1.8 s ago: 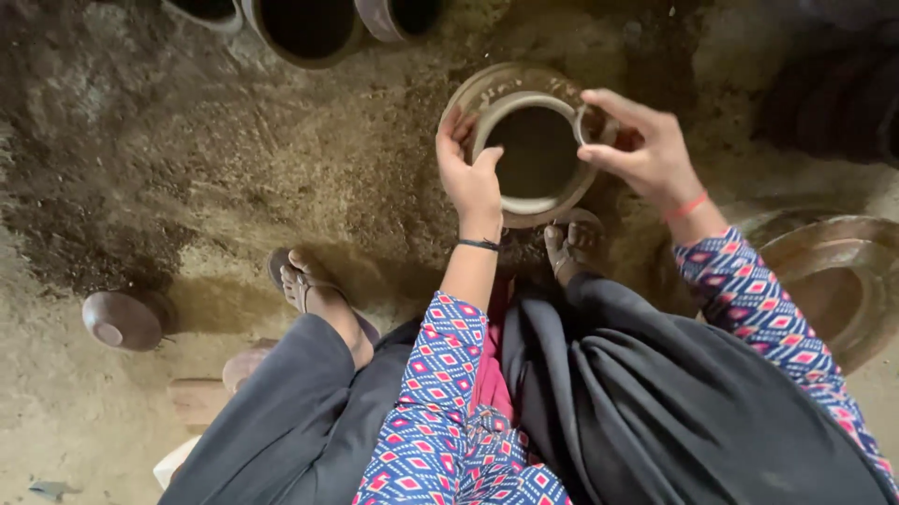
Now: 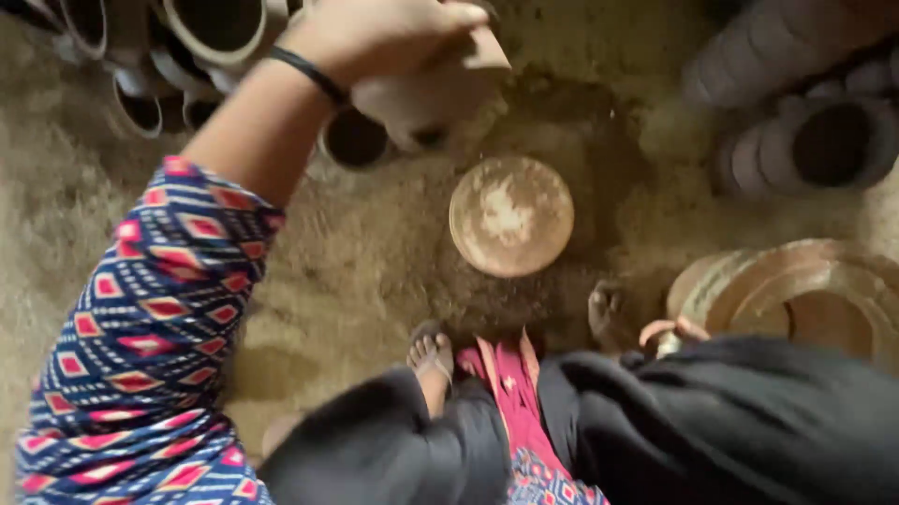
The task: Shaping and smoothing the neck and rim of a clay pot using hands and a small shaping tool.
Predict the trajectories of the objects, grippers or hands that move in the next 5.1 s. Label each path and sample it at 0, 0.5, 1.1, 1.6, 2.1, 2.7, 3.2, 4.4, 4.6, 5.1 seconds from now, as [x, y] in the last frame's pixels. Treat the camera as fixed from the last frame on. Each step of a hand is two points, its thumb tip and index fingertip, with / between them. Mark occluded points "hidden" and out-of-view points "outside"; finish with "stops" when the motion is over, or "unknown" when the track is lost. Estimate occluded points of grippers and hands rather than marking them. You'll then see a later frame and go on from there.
wide-mouthed clay pot: [829, 144] [829, 144] [829, 144] [829, 144] [829, 144] [829, 144] [597, 246] [531, 252] [514, 258] [496, 272]
small ring-shaped shaping tool: [666, 344] [620, 370] hidden hidden hidden [817, 223] [672, 214] [593, 225] [580, 227] [552, 317]
right hand: [668, 340]/[639, 358] [617, 350]/[602, 368] [644, 321]/[612, 325] [872, 387]/[813, 359] [781, 340]/[782, 324] [787, 231]/[846, 214] [665, 236]/[679, 201] [564, 247]/[563, 213] [582, 231]/[571, 204] [534, 331]/[550, 282]

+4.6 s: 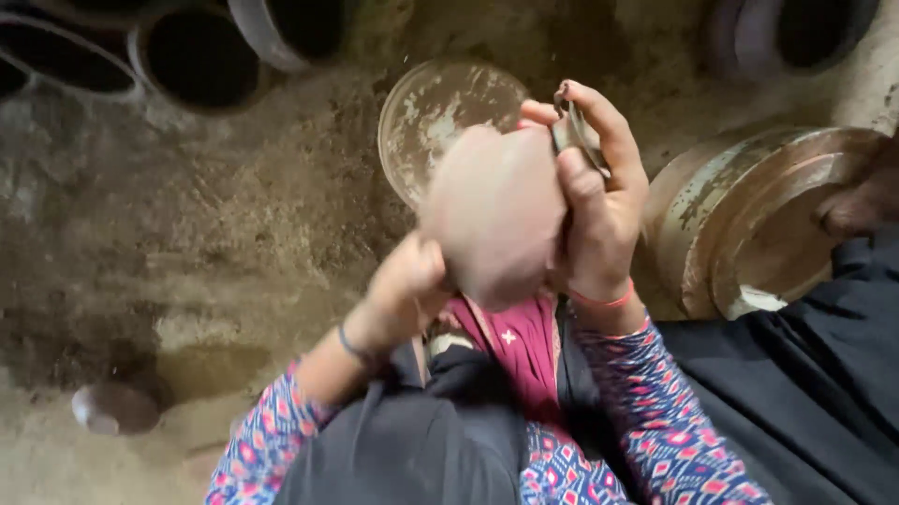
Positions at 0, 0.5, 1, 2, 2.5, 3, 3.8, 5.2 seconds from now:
wide-mouthed clay pot: [496, 213] [475, 247] [493, 279] [496, 245] [511, 224] [482, 256] [483, 260] [464, 235]
small ring-shaped shaping tool: [579, 136] [557, 280] [543, 221] [556, 218] [578, 172] [488, 261] [496, 262] [546, 243]
left hand: [447, 279]/[483, 218] [463, 328]/[499, 249] [507, 342]/[541, 270] [489, 325]/[519, 281] [475, 233]/[505, 220] [451, 226]/[509, 223] [463, 234]/[507, 239] [434, 216]/[474, 216]
right hand: [587, 146]/[560, 96] [533, 299]/[549, 231] [557, 244]/[530, 175] [540, 251]/[540, 182] [565, 191]/[582, 129] [462, 295]/[479, 217] [467, 291]/[482, 212] [532, 272]/[526, 193]

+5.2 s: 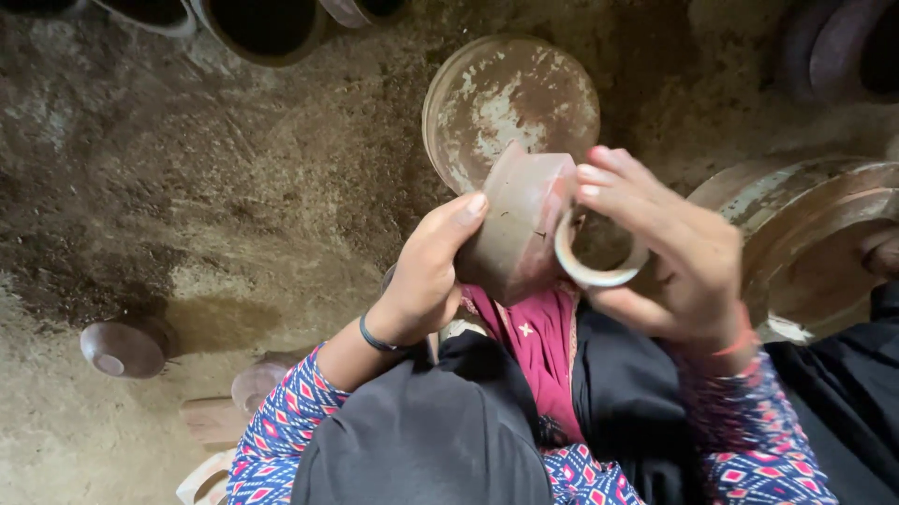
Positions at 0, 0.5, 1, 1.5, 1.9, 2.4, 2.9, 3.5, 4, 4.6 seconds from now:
wide-mouthed clay pot: [517, 224] [508, 215] [536, 215] [547, 229] [527, 237] [527, 239] [526, 235] [536, 218] [532, 223] [532, 233]
small ring-shaped shaping tool: [601, 244] [585, 247] [601, 195] [614, 153] [574, 161] [578, 161] [582, 157] [604, 146] [602, 146] [565, 152]
left hand: [477, 201]/[516, 206] [453, 191]/[497, 185] [474, 246]/[490, 259] [493, 230]/[527, 239] [489, 203]/[495, 229] [490, 204]/[490, 234] [495, 204]/[495, 229] [486, 205]/[492, 223] [492, 207]/[497, 231] [473, 191]/[486, 225]
right hand: [579, 272]/[589, 188] [567, 276]/[580, 191] [589, 169]/[554, 159] [631, 157]/[599, 137] [584, 164]/[561, 154] [588, 162]/[562, 150] [593, 164]/[573, 142] [618, 167]/[608, 126] [616, 161]/[601, 129] [584, 151]/[547, 152]

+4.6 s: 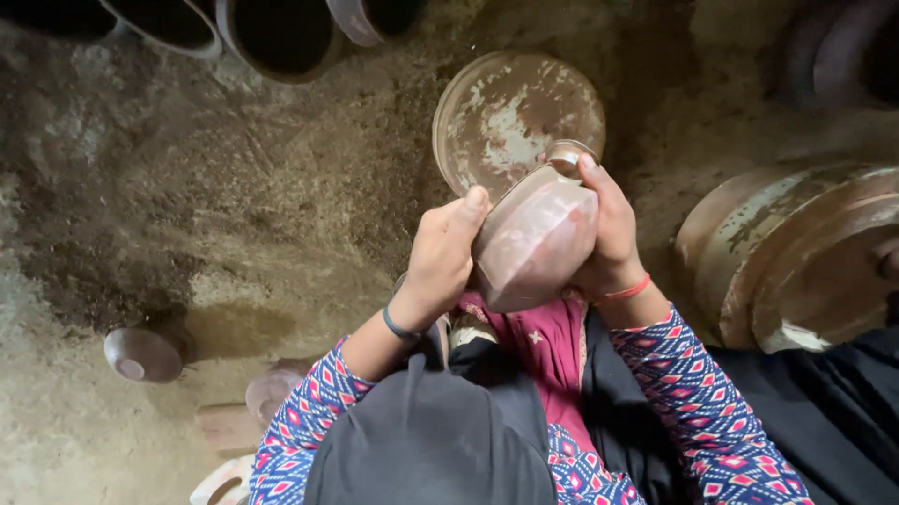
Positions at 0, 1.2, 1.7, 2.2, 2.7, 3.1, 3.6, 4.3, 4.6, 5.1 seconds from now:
wide-mouthed clay pot: [535, 237] [534, 242] [527, 247] [539, 242] [536, 253] [534, 248] [526, 235] [525, 222] stops
small ring-shaped shaping tool: [569, 157] [569, 157] [535, 167] [626, 200] [552, 270] [558, 269] [555, 263] [576, 275] stops
left hand: [477, 196]/[490, 229] [481, 194]/[506, 231] [466, 184]/[528, 210] [497, 235]/[511, 249] [544, 351]/[561, 248] [539, 336]/[556, 261] [527, 321]/[530, 263] [530, 303]/[522, 238] [531, 303]/[533, 222] [523, 303]/[526, 222]
right hand: [588, 156]/[551, 157] [588, 158]/[556, 149] [548, 171]/[515, 173] [622, 221]/[624, 144] [523, 298]/[566, 213] [525, 302]/[569, 213] [521, 288]/[563, 211] [545, 297]/[579, 208] [543, 297]/[585, 203] [537, 299]/[582, 208]

